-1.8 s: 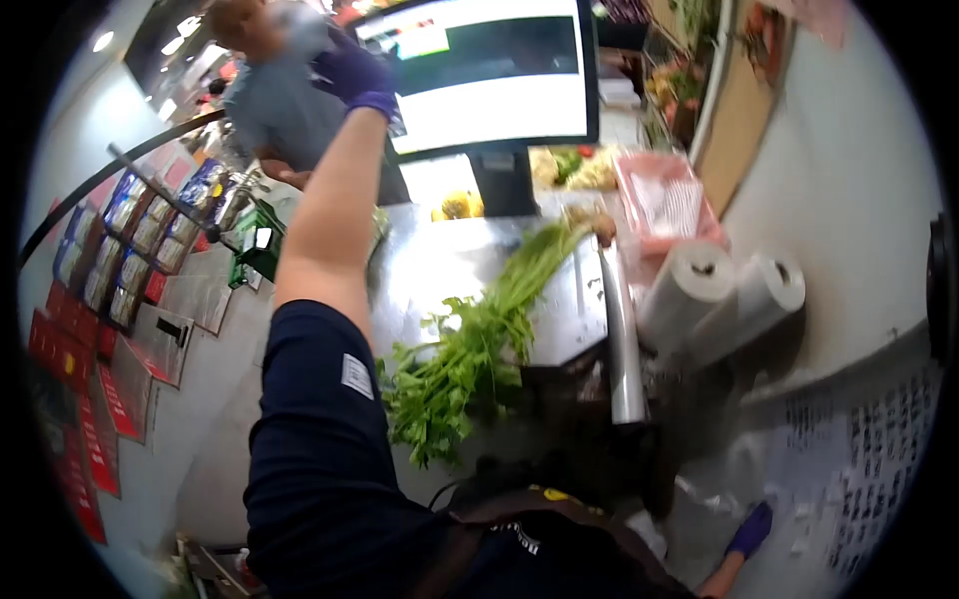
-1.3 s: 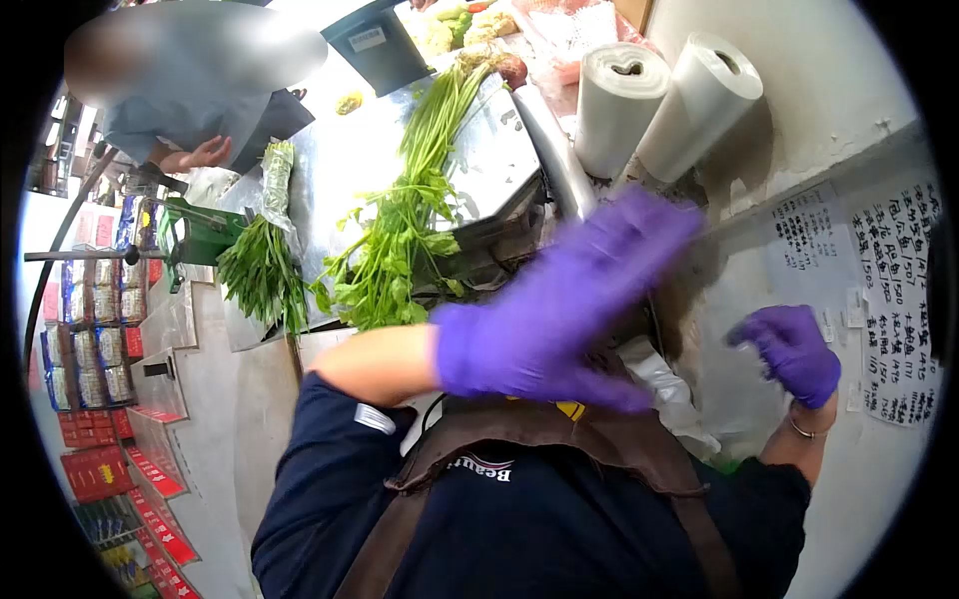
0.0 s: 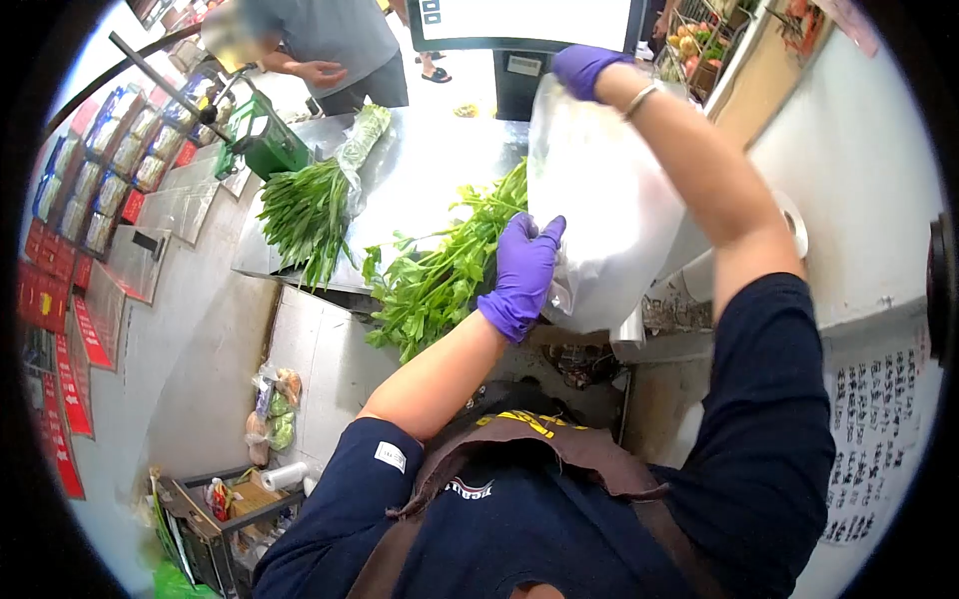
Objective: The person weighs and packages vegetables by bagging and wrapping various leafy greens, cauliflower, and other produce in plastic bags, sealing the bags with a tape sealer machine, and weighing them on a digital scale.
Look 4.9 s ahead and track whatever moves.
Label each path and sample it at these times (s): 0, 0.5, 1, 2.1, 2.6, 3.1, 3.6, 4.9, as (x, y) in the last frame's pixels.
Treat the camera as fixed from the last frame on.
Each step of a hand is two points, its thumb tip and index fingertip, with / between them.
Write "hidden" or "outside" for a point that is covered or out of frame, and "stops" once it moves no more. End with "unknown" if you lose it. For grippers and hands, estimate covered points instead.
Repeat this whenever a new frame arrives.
large leafy celery bunch: (482, 232) (482, 232) (486, 230) (431, 256) (443, 239) (443, 244) (440, 226) (433, 215)
clear plastic bag: (596, 210) (550, 196) (553, 231) (478, 228) (470, 215) (500, 208) (492, 199) (511, 186)
left hand: (562, 224)/(551, 225) (521, 239)/(503, 244) (536, 208)/(502, 169) (439, 247)/(438, 239) (421, 185)/(414, 185) (463, 237)/(471, 224) (455, 211)/(459, 205) (464, 219)/(473, 198)
right hand: (572, 82)/(573, 81) (543, 96)/(525, 75) (556, 175)/(511, 153) (503, 222)/(493, 207) (509, 197)/(498, 189) (510, 195)/(519, 183) (528, 197)/(517, 177) (596, 289)/(600, 287)

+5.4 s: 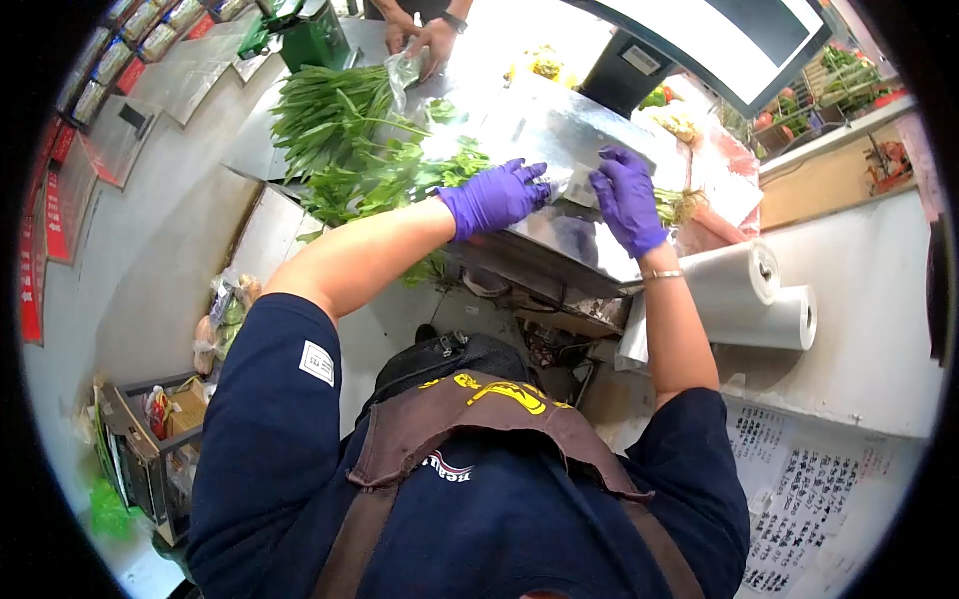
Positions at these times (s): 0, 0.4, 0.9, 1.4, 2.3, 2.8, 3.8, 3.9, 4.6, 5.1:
large leafy celery bunch: (487, 183) (486, 180) (484, 186) (291, 136) outside hidden hidden hidden hidden hidden
clear plastic bag: (577, 187) (577, 186) (569, 190) (363, 89) hidden hidden hidden hidden hidden hidden
white price label: (581, 187) (565, 178) (556, 185) hidden hidden hidden hidden hidden hidden hidden
left hand: (521, 210)/(550, 190) (525, 206)/(551, 188) (528, 188)/(542, 159) (304, 141)/(307, 112) (435, 63)/(426, 31) (268, 126)/(218, 115) (345, 64)/(324, 62) (340, 63)/(320, 62) (317, 86)/(312, 79) (360, 123)/(334, 109)
right hand: (599, 179)/(604, 177) (581, 164)/(610, 114) (575, 186)/(580, 151) (741, 279)/(745, 266) (685, 339)/(693, 332) (605, 207)/(595, 224) (374, 170)/(376, 184) (385, 178)/(386, 198) (574, 259)/(581, 280) (645, 308)/(647, 323)

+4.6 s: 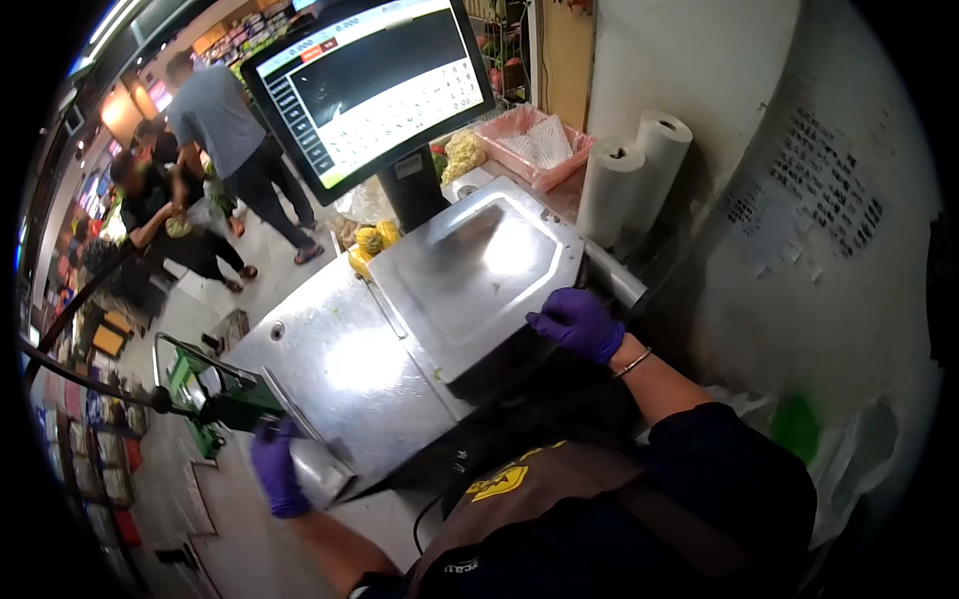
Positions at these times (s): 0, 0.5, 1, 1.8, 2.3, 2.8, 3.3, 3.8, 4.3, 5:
bare cauliflower head: (180, 225) (180, 225) (180, 225) (180, 225) (180, 225) (180, 225) (180, 225) (180, 225) (180, 225) (374, 278)
left hand: (285, 421)/(275, 420) (349, 413)/(322, 422) (380, 444)/(357, 458) (475, 360)/(472, 360) (505, 350)/(499, 348) (450, 369)/(443, 368) (396, 429)/(383, 423) (383, 470)/(372, 463) (430, 406)/(423, 401) (318, 401)/(291, 391)
right hand: (535, 321)/(553, 323) (599, 279)/(610, 282) (582, 248)/(593, 258) (661, 255)/(655, 264) (625, 268)/(628, 249) (587, 189)/(580, 188) (336, 83)/(341, 40) (450, 99)/(459, 71) (642, 179)/(647, 165) (459, 258)/(439, 202)

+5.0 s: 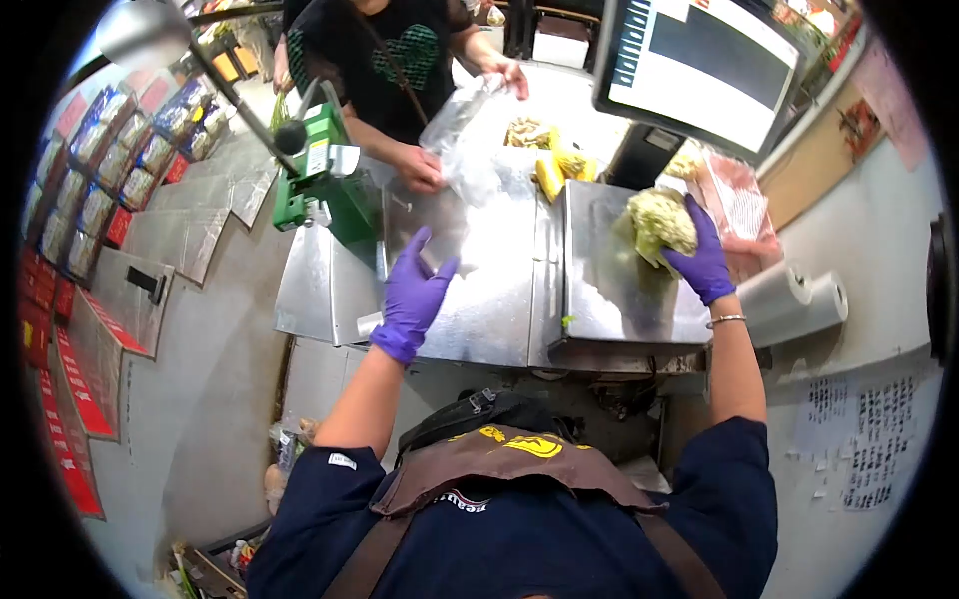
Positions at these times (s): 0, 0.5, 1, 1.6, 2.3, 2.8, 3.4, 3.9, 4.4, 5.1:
bare cauliflower head: (661, 225) (578, 165) (469, 211) (462, 226) (462, 226) (462, 226) (462, 226) (446, 208) (433, 290) (418, 286)
clear plastic bag: (472, 142) (490, 164) (483, 214) (458, 224) (444, 220) (434, 227) (456, 225) (443, 206) (441, 258) (425, 274)
white price label: hidden hidden hidden hidden hidden (499, 209) hidden hidden (427, 285) hidden
left hand: (455, 261)/(431, 231) (476, 211)/(475, 208) (465, 262)/(464, 260) (418, 225)/(411, 225) (379, 218)/(383, 218) (364, 233)/(367, 231) (406, 272)/(404, 267) (365, 268)/(338, 234) (350, 204)/(355, 202) (439, 219)/(445, 190)
right hand: (667, 252)/(689, 198) (617, 167)/(607, 160) (462, 203)/(440, 192) (549, 142)/(540, 122) (712, 355)/(713, 353) (521, 211)/(521, 212) (425, 163)/(450, 164) (474, 107)/(476, 109) (502, 136)/(499, 137) (393, 179)/(394, 171)

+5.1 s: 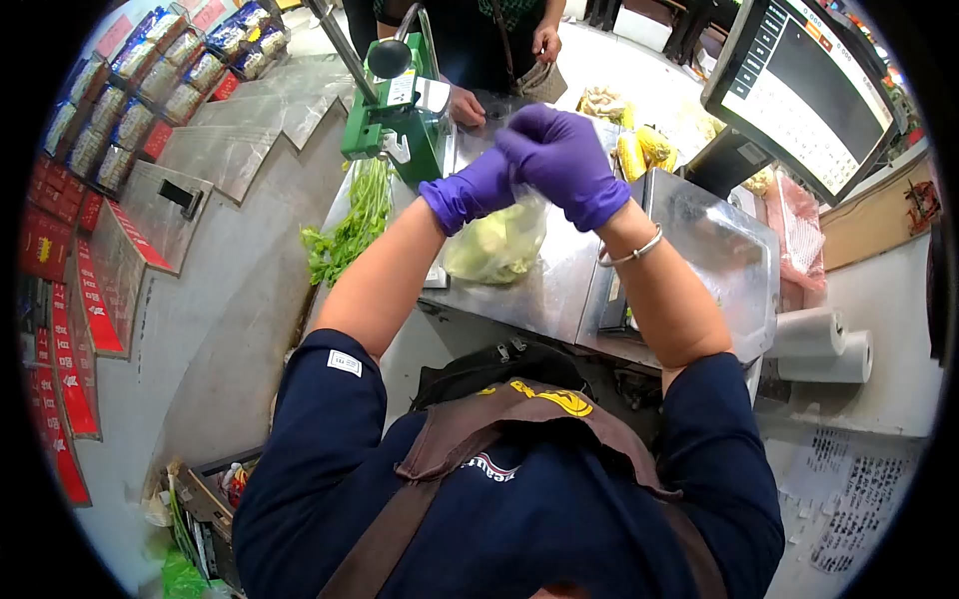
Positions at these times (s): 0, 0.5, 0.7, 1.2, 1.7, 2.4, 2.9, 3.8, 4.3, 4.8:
bare cauliflower head: (491, 244) (482, 244) (470, 237) (466, 242) (417, 214) (408, 207) (423, 208) (525, 98) hidden hidden
clear plastic bag: (498, 232) (481, 222) (497, 197) (465, 231) (413, 201) (406, 193) (423, 198) (530, 92) hidden hidden
sealer lever with black knob: (388, 58) (388, 58) (388, 58) (388, 58) (388, 58) (396, 273) (394, 57) stops
slim celery bunch: (357, 217) (357, 217) (357, 217) (357, 217) (357, 217) (357, 217) (357, 217) (362, 181) (334, 220) (380, 336)
left hand: (536, 181)/(546, 151) (546, 179)/(546, 158) (571, 251)/(604, 217) (465, 190)/(468, 176) (355, 106)/(359, 95) (360, 109)/(357, 100) (425, 109)/(427, 100) (386, 164)/(345, 161) (341, 205)/(341, 205) (393, 391)/(394, 368)
right hand: (510, 130)/(509, 121) (467, 245)/(479, 189) (464, 230)/(476, 191) (450, 187)/(452, 184) (381, 155)/(394, 147) (398, 246)/(406, 266) (447, 153)/(440, 148) (558, 124)/(575, 101) (592, 209)/(594, 183) (613, 379)/(605, 361)

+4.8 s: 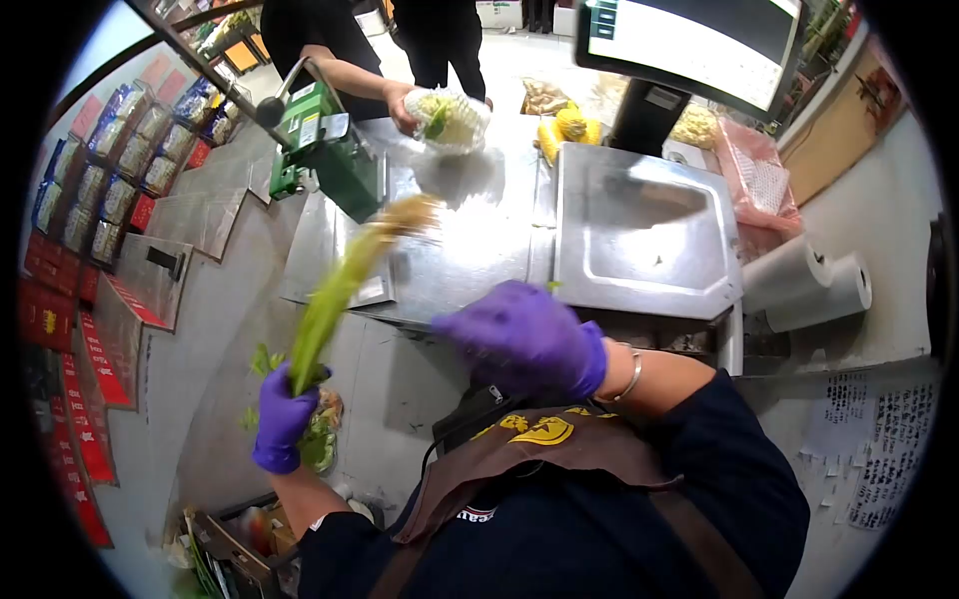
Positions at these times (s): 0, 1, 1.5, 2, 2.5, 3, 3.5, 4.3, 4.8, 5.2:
slim celery bunch: (312, 344) (649, 273) (691, 253) stops
roll of plastic bags: (784, 271) (784, 271) (784, 271) (784, 271) (784, 271) (787, 270) (796, 274) (796, 277) (808, 294) (834, 300)
clear plastic bag: hidden hidden hidden hidden hidden hidden hidden (813, 339) (776, 371) (828, 459)
left hand: (316, 387)/(317, 367) (623, 328)/(565, 265) (470, 325)/(459, 313) (438, 350)/(432, 339) (597, 255)/(596, 250) (819, 250)/(808, 239) (824, 246)/(818, 245) (814, 391)/(808, 390) (832, 288)/(842, 244) (814, 448)/(812, 434)
right hand: (474, 342)/(439, 319) (727, 218)/(709, 171) (738, 103)/(744, 103) outside (804, 329)/(797, 327) (835, 288)/(829, 273) (821, 300)/(827, 288) (820, 332)/(816, 333) (775, 414)/(775, 410) (839, 459)/(842, 432)

